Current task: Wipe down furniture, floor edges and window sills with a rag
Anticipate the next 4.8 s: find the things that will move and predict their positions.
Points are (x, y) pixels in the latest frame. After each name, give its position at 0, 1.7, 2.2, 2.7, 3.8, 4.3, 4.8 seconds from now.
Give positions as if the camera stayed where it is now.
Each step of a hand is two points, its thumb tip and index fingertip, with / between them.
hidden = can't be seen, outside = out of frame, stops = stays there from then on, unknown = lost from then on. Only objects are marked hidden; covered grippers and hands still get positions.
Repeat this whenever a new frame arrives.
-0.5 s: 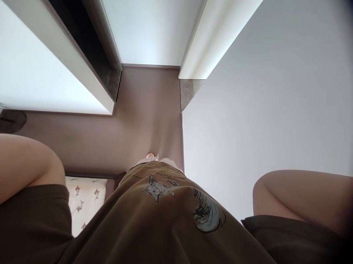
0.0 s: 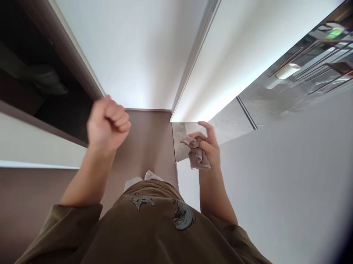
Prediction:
small gray-brown rag: (196, 152) hidden hidden outside outside outside outside
left hand: (119, 95)/(113, 113) outside outside outside outside outside outside

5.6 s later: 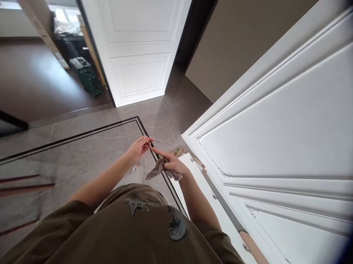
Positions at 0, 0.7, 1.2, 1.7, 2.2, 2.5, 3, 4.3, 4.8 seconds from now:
small gray-brown rag: (176, 173) (201, 71) (234, 69) (268, 50) (234, 46) (234, 48) (244, 51) hidden hidden
left hand: (148, 135)/(146, 141) (195, 61)/(193, 63) (238, 58)/(233, 59) (288, 44)/(275, 49) (256, 59)/(251, 57) (252, 61)/(248, 59) (279, 57)/(274, 54) outside outside

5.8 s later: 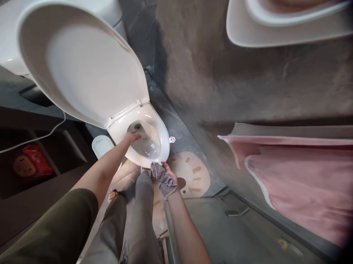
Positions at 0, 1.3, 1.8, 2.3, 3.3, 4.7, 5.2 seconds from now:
small gray-brown rag: (164, 180) (153, 154) (151, 155) (142, 158) (148, 155) hidden hidden
left hand: (138, 127)/(140, 131) (123, 127)/(133, 128) (119, 128)/(132, 127) (128, 134)/(135, 129) (127, 137)/(125, 123) unknown
right hand: (163, 173)/(162, 162) (151, 148)/(148, 137) (148, 151)/(141, 140) (143, 153)/(134, 145) (149, 155)/(148, 142) unknown

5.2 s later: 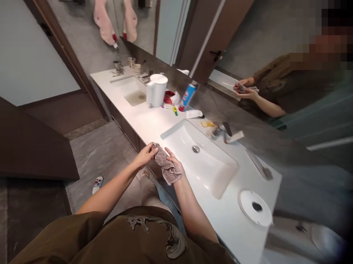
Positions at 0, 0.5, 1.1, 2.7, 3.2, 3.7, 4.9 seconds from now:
small gray-brown rag: (167, 166) (122, 101) (136, 99) (137, 101) (136, 96) (139, 101) (136, 101)
left hand: (161, 148)/(157, 150) (114, 94)/(116, 95) (131, 94)/(134, 94) (136, 99)/(138, 99) unknown
right hand: (165, 158)/(164, 149) (126, 97)/(129, 98) (142, 99)/(146, 99) (141, 102)/(145, 103) (133, 94)/(132, 97) (143, 102)/(146, 105) (141, 100)/(139, 103)

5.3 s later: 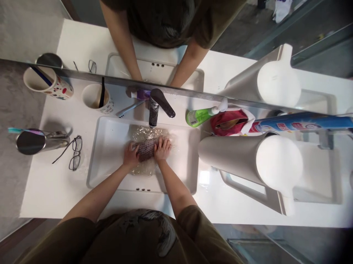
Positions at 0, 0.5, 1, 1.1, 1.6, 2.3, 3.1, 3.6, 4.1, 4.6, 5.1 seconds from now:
right hand: (153, 146)/(155, 140) (134, 156)/(135, 158) (156, 149)/(158, 148) (160, 150)/(161, 145) (163, 154)/(161, 153) (161, 157)/(158, 154) (140, 152)/(139, 153) (141, 150)/(140, 154) (153, 145)/(155, 139) (132, 156)/(134, 158) (156, 147)/(159, 143)

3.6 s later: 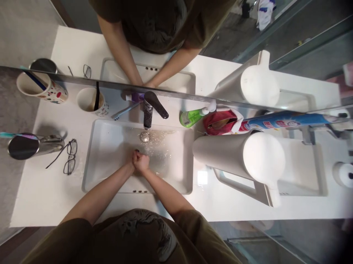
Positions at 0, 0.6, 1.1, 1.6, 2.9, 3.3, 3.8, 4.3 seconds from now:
small gray-brown rag: (137, 153) (145, 147) (138, 153) (145, 151) (143, 146) (143, 147) (140, 153) (142, 158)
left hand: (138, 149)/(144, 154) (137, 157)/(138, 149) unknown
right hand: (137, 152)/(137, 157) (149, 147)/(152, 141) (129, 158)/(130, 160) (152, 148)/(155, 145) (151, 149)/(152, 142) (152, 144)/(155, 140) (129, 157)/(131, 159) (147, 149)/(146, 152)

